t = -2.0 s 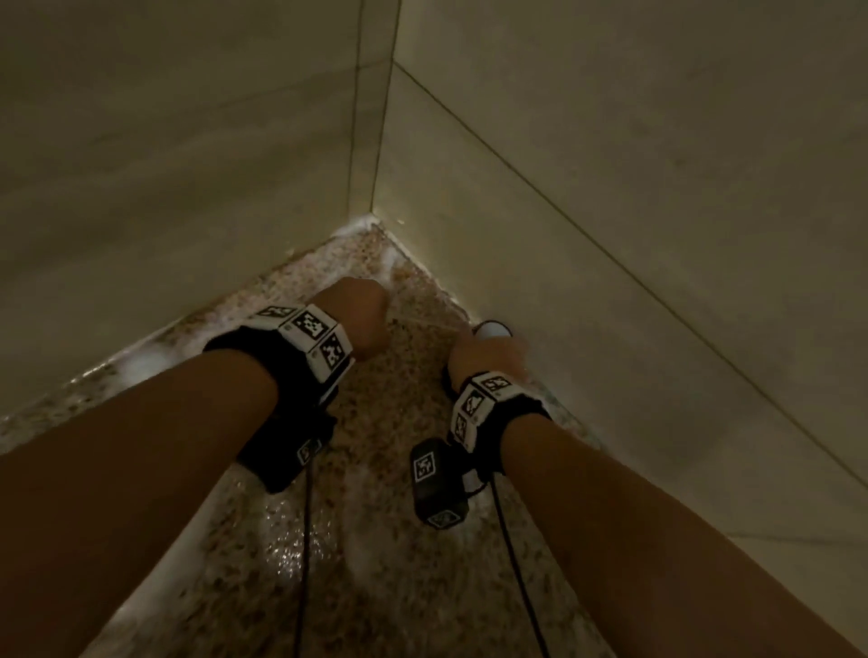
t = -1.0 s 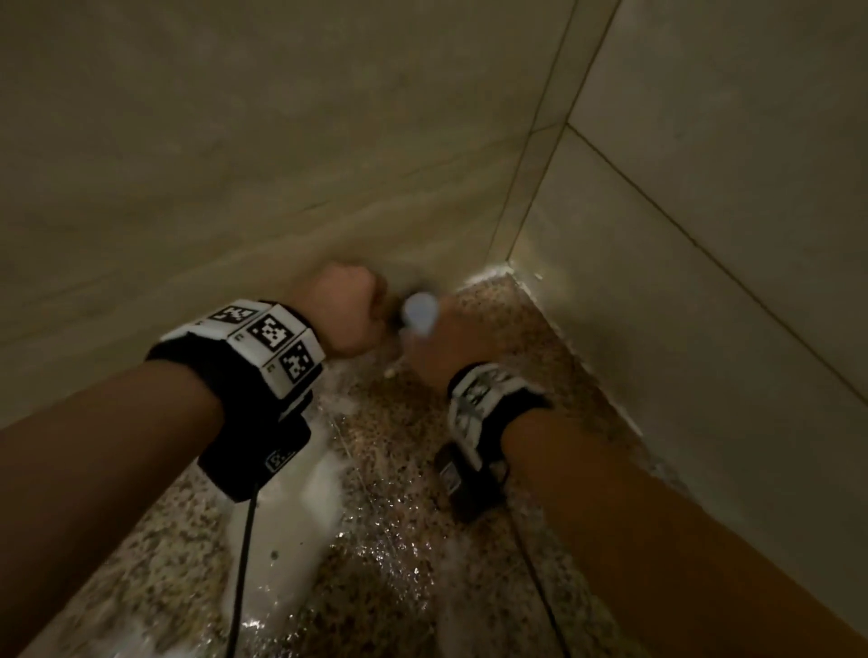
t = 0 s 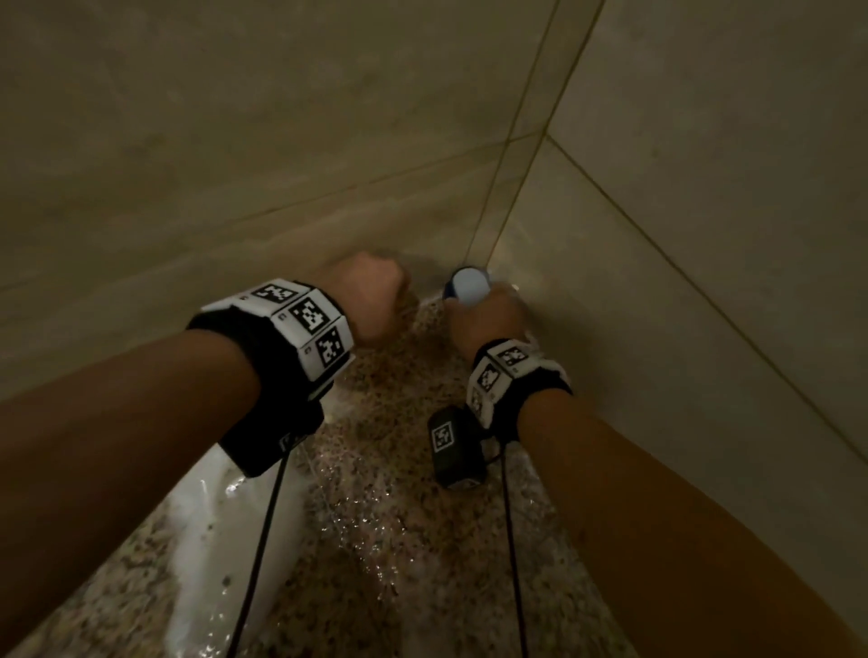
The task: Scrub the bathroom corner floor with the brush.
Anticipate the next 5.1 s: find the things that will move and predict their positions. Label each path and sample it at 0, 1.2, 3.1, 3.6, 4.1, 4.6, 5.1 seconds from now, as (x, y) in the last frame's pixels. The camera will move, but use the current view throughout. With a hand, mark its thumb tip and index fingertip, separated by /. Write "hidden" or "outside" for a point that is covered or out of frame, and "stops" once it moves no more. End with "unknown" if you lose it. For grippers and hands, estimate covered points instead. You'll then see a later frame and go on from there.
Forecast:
blue and gray scrub brush: (469, 296) (458, 300) hidden hidden (451, 293) (460, 276) (458, 284)
left hand: (410, 301)/(392, 305) (413, 301)/(398, 308) (401, 311)/(388, 318) (395, 312)/(383, 320) (386, 316)/(373, 317) (367, 314)/(359, 324) (367, 340)/(358, 339)

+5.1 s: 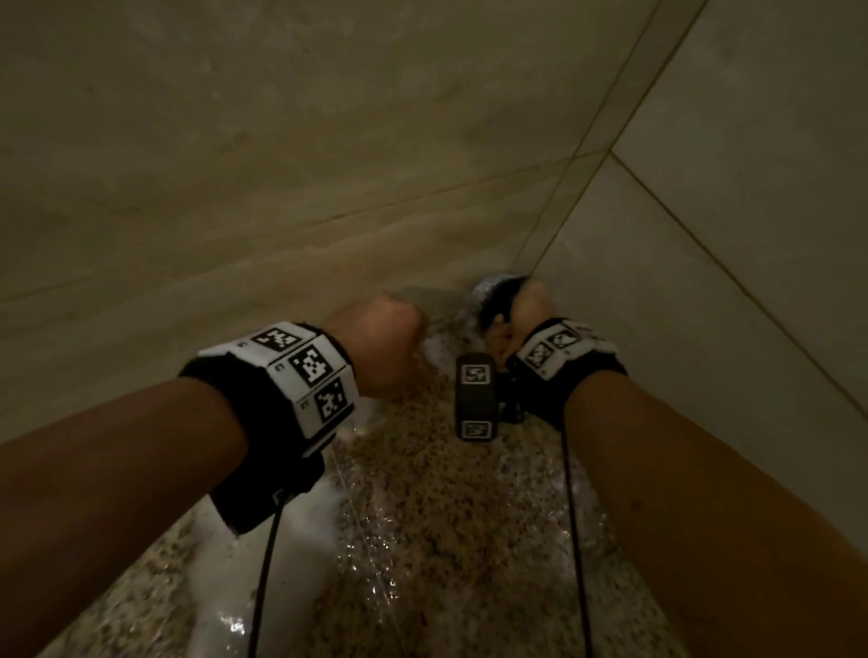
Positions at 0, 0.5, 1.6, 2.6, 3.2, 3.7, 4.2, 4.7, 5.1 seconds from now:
blue and gray scrub brush: (499, 300) (498, 323) (494, 312) (517, 305) (545, 348) (364, 378) (236, 444) (370, 403) (273, 497)
left hand: (410, 353)/(402, 351) (422, 347)/(412, 351) (381, 358)/(368, 361) (345, 384)/(339, 383) (348, 397)/(342, 394) (259, 430)/(248, 427) (134, 473)/(110, 478) (29, 547)/(7, 553) (113, 567)/(95, 571)
right hand: (519, 289)/(490, 295) (507, 301)/(497, 327) (474, 321)/(517, 301) (498, 310)/(549, 304) (521, 353)/(565, 339) (337, 377)/(384, 356) (211, 474)/(267, 399) (333, 410)/(398, 366) (220, 517)/(295, 439)

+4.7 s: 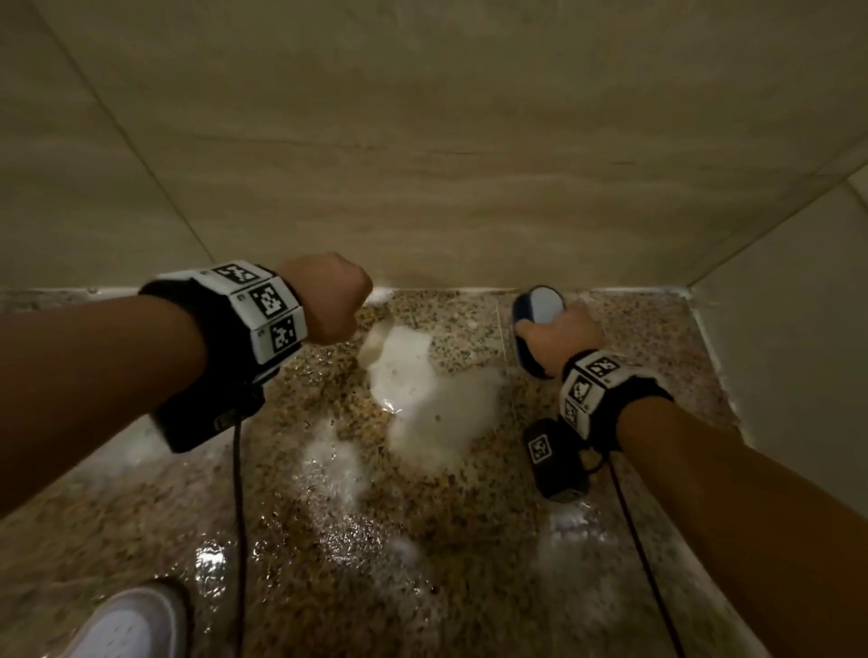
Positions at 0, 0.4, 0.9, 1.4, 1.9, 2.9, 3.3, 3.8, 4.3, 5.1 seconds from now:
blue and gray scrub brush: (540, 327) (461, 361) (525, 381) (660, 595) (367, 379) (549, 559) (383, 402) (628, 646) (495, 630) (406, 378)
left hand: (349, 314)/(343, 311) (394, 344)/(390, 339) (379, 360)/(371, 350) (568, 469)/(559, 473) (400, 336)/(384, 319) (574, 487)/(564, 482) (426, 360)/(409, 352) (699, 648)/(641, 590) (554, 598)/(556, 576) (433, 344)/(389, 324)
right hand: (517, 320)/(568, 309) (430, 356)/(482, 329) (494, 360)/(533, 368) (631, 548)/(657, 585) (351, 356)/(373, 363) (536, 516)/(581, 549) (386, 377)/(397, 388) (628, 608)/(622, 635) (492, 573)/(510, 578) (382, 344)/(413, 363)

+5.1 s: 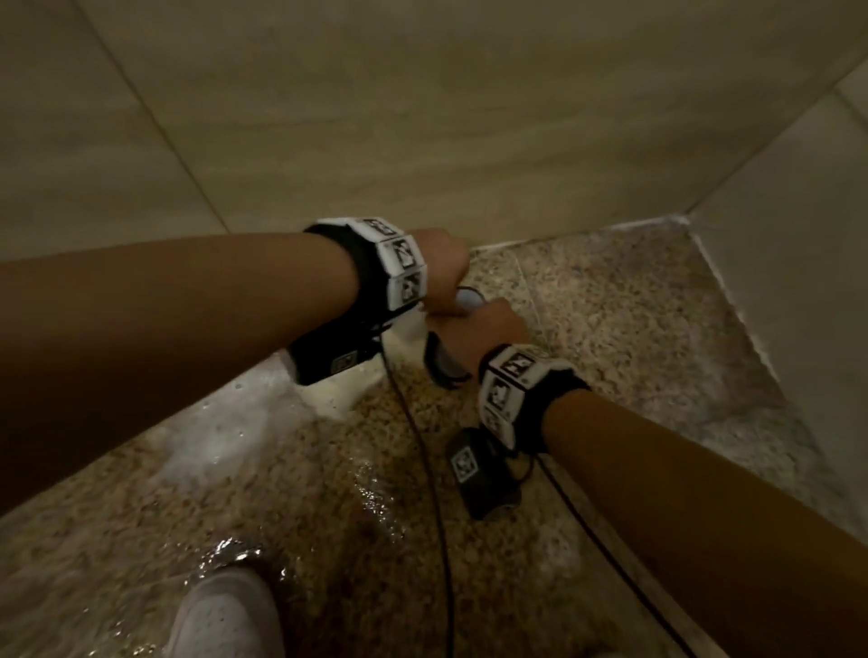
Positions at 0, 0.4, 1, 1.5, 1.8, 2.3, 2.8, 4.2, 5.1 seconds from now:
blue and gray scrub brush: (454, 338) (528, 359) (407, 326) (560, 247) (437, 267) (401, 284) (428, 305) (341, 318) (234, 318)
left hand: (479, 301)/(435, 288) (532, 324)/(503, 318) (411, 267)/(400, 266) (463, 257)/(471, 250) (436, 241)/(432, 242) (316, 292)/(323, 285) (317, 281)/(315, 280) (314, 320)/(320, 293) (209, 323)/(206, 317)
right hand: (428, 309)/(456, 324) (502, 332)/(520, 353) (384, 287)/(411, 277) (539, 239)/(594, 243) (413, 281)/(450, 253) (378, 284)/(420, 272) (402, 301)/(449, 285) (320, 341)/(354, 298) (215, 339)/(230, 313)

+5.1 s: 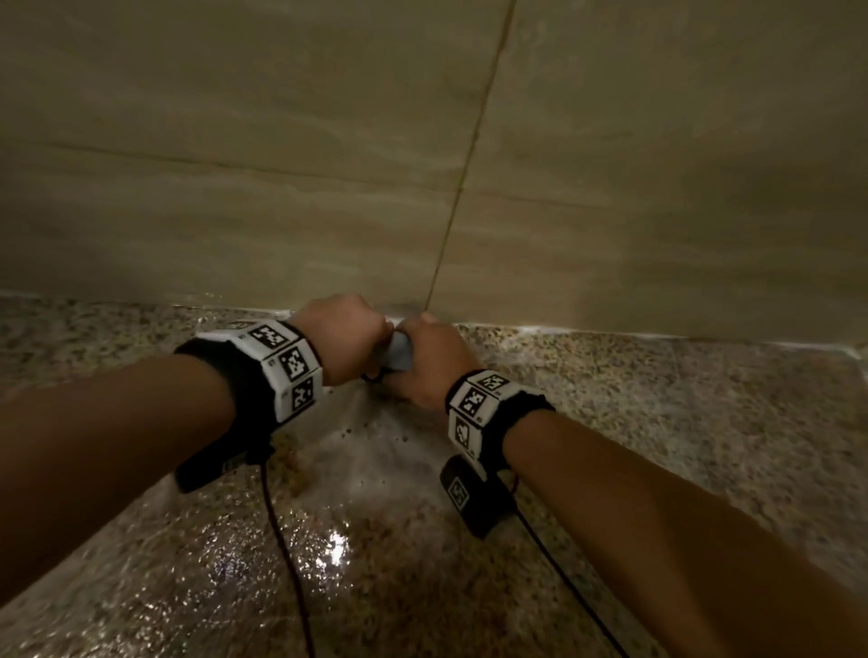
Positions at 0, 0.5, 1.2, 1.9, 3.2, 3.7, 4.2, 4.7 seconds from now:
blue and gray scrub brush: (399, 353) (408, 347) (394, 351) (422, 369) (416, 377) (320, 458) (325, 418) (342, 367)
left hand: (383, 356)/(375, 347) (405, 366)/(393, 350) (384, 373)/(370, 354) (416, 387)/(401, 368) (408, 398)/(400, 375) (298, 480)/(268, 453) (323, 439)/(314, 408) (334, 398)/(317, 370)
right hand: (379, 371)/(392, 346) (384, 372)/(403, 343) (371, 379)/(387, 347) (406, 388)/(416, 357) (404, 389)/(420, 370) (319, 489)/(311, 434) (315, 431)/(332, 406) (329, 400)/(352, 354)

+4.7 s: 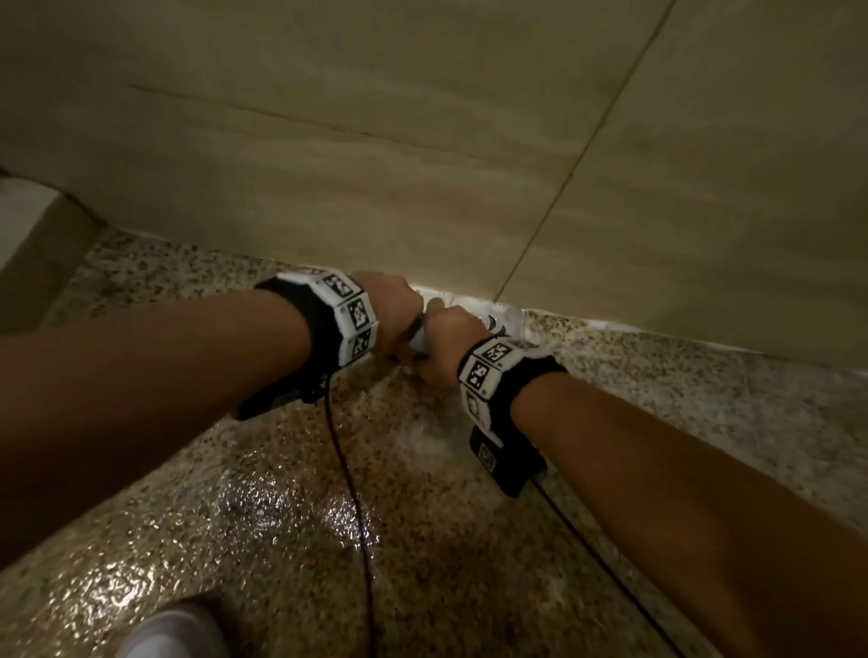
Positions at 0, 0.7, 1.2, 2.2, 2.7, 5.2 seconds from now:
blue and gray scrub brush: (419, 335) (376, 327) (382, 309) (413, 319) (449, 392) (515, 451)
left hand: (413, 360)/(398, 334) (364, 335)/(355, 316) (382, 323)/(363, 298) (381, 316)/(375, 302) (451, 414)/(427, 378) (512, 454)/(508, 419)
right hand: (406, 363)/(428, 325) (385, 333)/(392, 313) (383, 326)/(390, 299) (406, 342)/(428, 308) (451, 398)/(464, 388) (504, 464)/(506, 426)

